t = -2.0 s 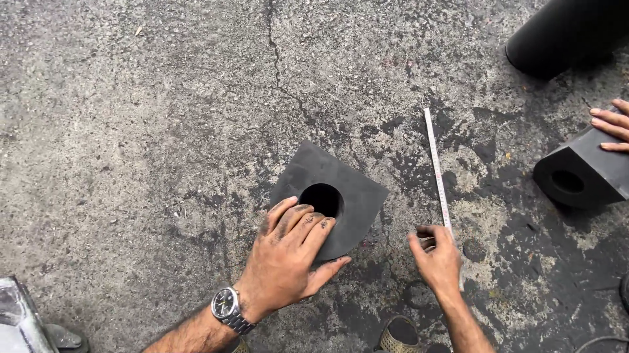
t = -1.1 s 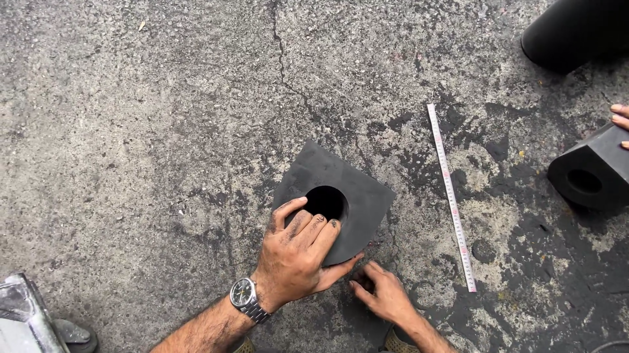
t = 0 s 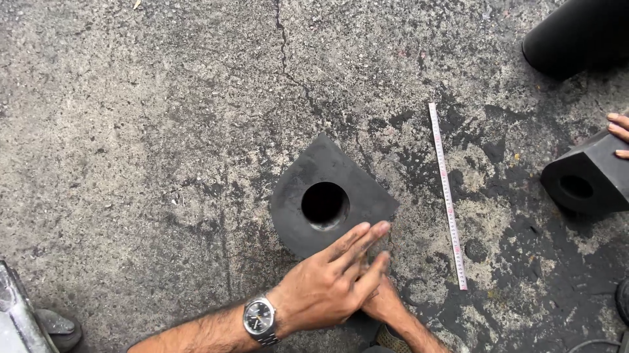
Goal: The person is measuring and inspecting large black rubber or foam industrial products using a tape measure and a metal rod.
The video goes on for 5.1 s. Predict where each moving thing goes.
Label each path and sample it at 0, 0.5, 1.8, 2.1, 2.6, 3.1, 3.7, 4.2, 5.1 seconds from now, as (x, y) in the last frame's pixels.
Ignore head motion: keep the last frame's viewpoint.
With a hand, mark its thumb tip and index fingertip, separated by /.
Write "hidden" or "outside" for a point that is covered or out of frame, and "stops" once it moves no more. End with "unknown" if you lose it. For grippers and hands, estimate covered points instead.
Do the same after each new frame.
white measuring tape strip: (448, 196) (448, 196) (448, 196) (448, 196) (448, 196) (448, 196) (453, 201) (447, 278) (497, 291)
left hand: (368, 281)/(376, 252) (386, 281)/(400, 219) (346, 178)/(335, 121) (385, 265)/(390, 198) (388, 262)/(395, 205) (379, 293)/(377, 246) (377, 300)/(377, 268) (377, 294)/(384, 258) (371, 284)/(381, 242)
right hand: (350, 286)/(354, 268) (351, 293)/(352, 281) (342, 288)/(356, 285) (344, 291)/(351, 279) (343, 296)/(351, 283) (427, 238)/(435, 236) (449, 248)/(458, 248) (467, 338)/(472, 335) (476, 336)/(479, 341)

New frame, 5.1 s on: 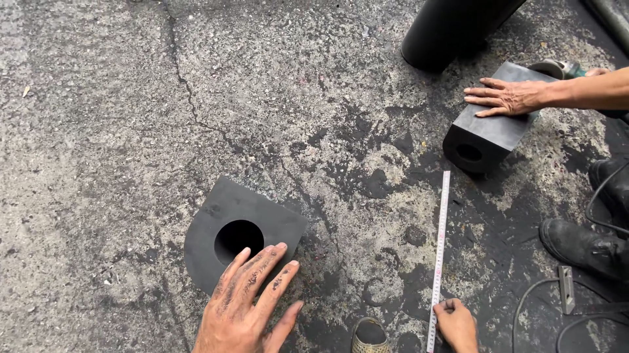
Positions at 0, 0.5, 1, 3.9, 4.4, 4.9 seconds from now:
black D-shaped rubber block with a hole: (244, 235) (239, 239) (239, 240) hidden (164, 222) (164, 222)
black D-shaped rubber block with a hole: (450, 27) (450, 27) (450, 27) (450, 27) (450, 27) (430, 23)
white measuring tape strip: (439, 260) (470, 262) (475, 242) stops
left hand: (298, 307)/(293, 264) (278, 286)/(254, 246) (278, 288)/(250, 260) unknown
right hand: (436, 307)/(441, 310) (454, 298)/(459, 303) (394, 286)/(401, 281) (316, 257)/(322, 256) (372, 128)/(380, 120) (425, 31)/outside

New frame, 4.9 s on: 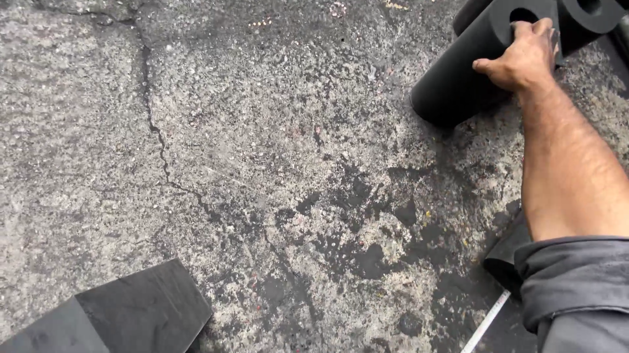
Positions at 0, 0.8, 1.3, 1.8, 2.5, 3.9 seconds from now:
black D-shaped rubber block with a hole: (482, 64) (482, 197) (384, 343) (362, 324) (359, 326) (350, 338)
white measuring tape strip: (486, 322) (486, 322) (486, 322) outside outside outside
right hand: (475, 76)/(519, 32) (481, 211)/(518, 219) (448, 297)/(435, 300) outside outside outside

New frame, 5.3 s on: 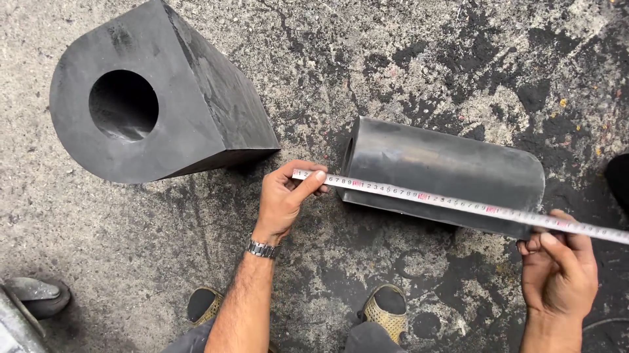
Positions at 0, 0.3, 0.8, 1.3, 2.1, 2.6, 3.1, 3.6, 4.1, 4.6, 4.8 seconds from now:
black D-shaped rubber block with a hole: (442, 178) (442, 178) (442, 178) (442, 178) (442, 178) (442, 178) (442, 178) (436, 157) (429, 143) (417, 190) (417, 191)
white measuring tape strip: (457, 204) (446, 206) (443, 206) (443, 207) (421, 200) (421, 202) (420, 207) (398, 248) (379, 210) (419, 174) (430, 169)
left hand: (321, 176)/(323, 170) (324, 179)/(327, 172) (335, 183)/(337, 177) (333, 182)/(337, 177) (324, 177)/(325, 169) (322, 173)/(323, 167) (324, 181)/(320, 166) (357, 149)/(340, 130) (340, 104)/(335, 134) (327, 141)/(325, 144) (319, 142)/(321, 124)
right hand: (559, 232)/(553, 223) (555, 229)/(545, 233) (548, 226)/(540, 232) (548, 228)/(542, 232) (549, 230)/(533, 226) (547, 233)/(532, 226) (544, 241)/(532, 236) (520, 222)/(513, 218) (537, 183)/(525, 180) (535, 211)/(517, 200) (541, 207)/(527, 199)

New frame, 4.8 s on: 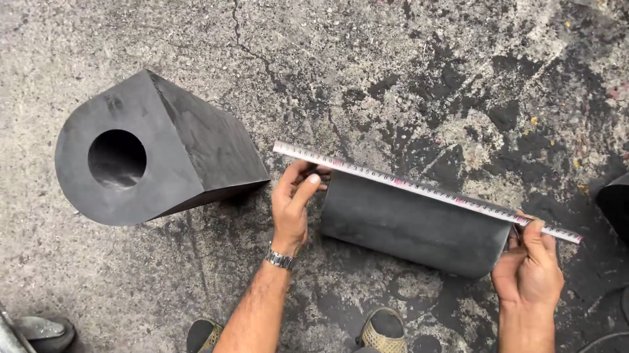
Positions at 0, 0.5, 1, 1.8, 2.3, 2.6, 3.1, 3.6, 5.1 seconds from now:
black D-shaped rubber block with a hole: (415, 224) (415, 224) (415, 224) (415, 224) (415, 224) (415, 224) (415, 224) (411, 212) (473, 174)
white measuring tape strip: (428, 192) (429, 196) (426, 195) (421, 192) (410, 185) (416, 185) (415, 185) (479, 153) outside
left hand: (316, 176)/(317, 159) (321, 167)/(320, 162) (323, 167)/(320, 160) (324, 166)/(321, 159) (316, 163)/(312, 157) (317, 163)/(312, 156) (315, 162)/(310, 156) (325, 168)/(322, 161) (519, 102)/(506, 74)
right hand: (539, 227)/(524, 219) (531, 225)/(519, 223) (530, 225)/(519, 222) (529, 226)/(520, 222) (523, 222)/(512, 221) (506, 218)/(507, 211) (526, 223)/(509, 219) (566, 244)/(549, 237) (475, 258)/(481, 201)

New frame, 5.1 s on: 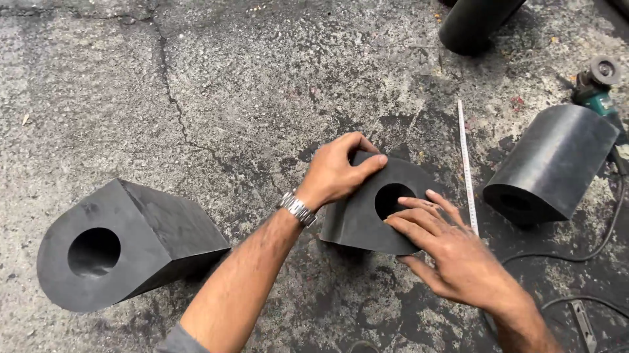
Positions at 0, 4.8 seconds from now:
black D-shaped rubber block with a hole: (128, 243) (292, 167)
black D-shaped rubber block with a hole: (378, 204) (446, 151)
left hand: (385, 156)/(376, 140) (330, 208)/(292, 186)

